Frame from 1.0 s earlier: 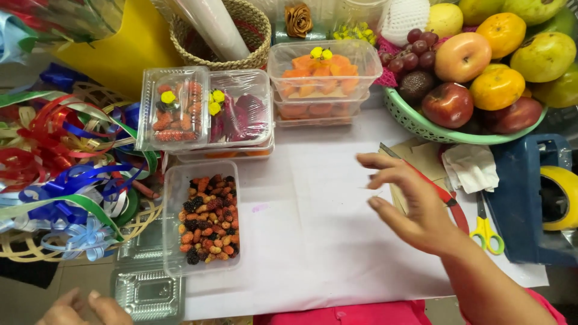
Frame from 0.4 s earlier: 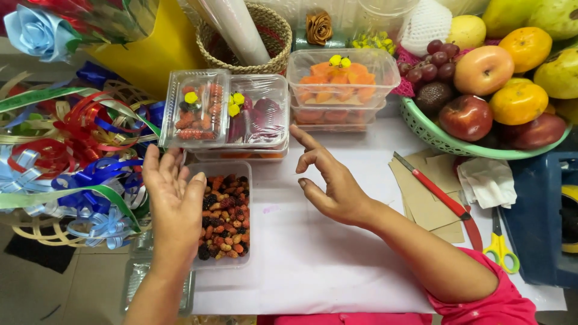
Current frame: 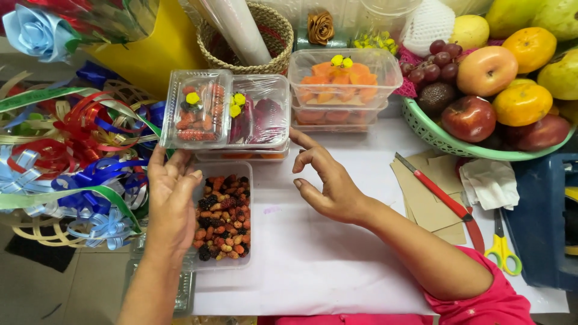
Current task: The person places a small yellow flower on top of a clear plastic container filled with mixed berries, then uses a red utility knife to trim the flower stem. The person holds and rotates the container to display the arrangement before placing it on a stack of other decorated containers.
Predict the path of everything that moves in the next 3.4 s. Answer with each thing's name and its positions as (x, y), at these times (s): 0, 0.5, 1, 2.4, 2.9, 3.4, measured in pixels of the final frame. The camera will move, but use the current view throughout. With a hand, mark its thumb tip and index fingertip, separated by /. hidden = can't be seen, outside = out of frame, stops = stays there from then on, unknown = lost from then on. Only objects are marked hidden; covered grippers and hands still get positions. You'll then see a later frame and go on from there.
left hand: (203, 177)/(163, 142) (201, 176)/(165, 139) (201, 168)/(166, 133) (199, 160)/(187, 132) (198, 159)/(188, 132) (200, 161)/(182, 130)
right hand: (298, 179)/(296, 172) (301, 173)/(302, 162) (308, 145)/(309, 137) (285, 129)/(289, 125) (285, 129)/(290, 125) (294, 127)/(296, 117)

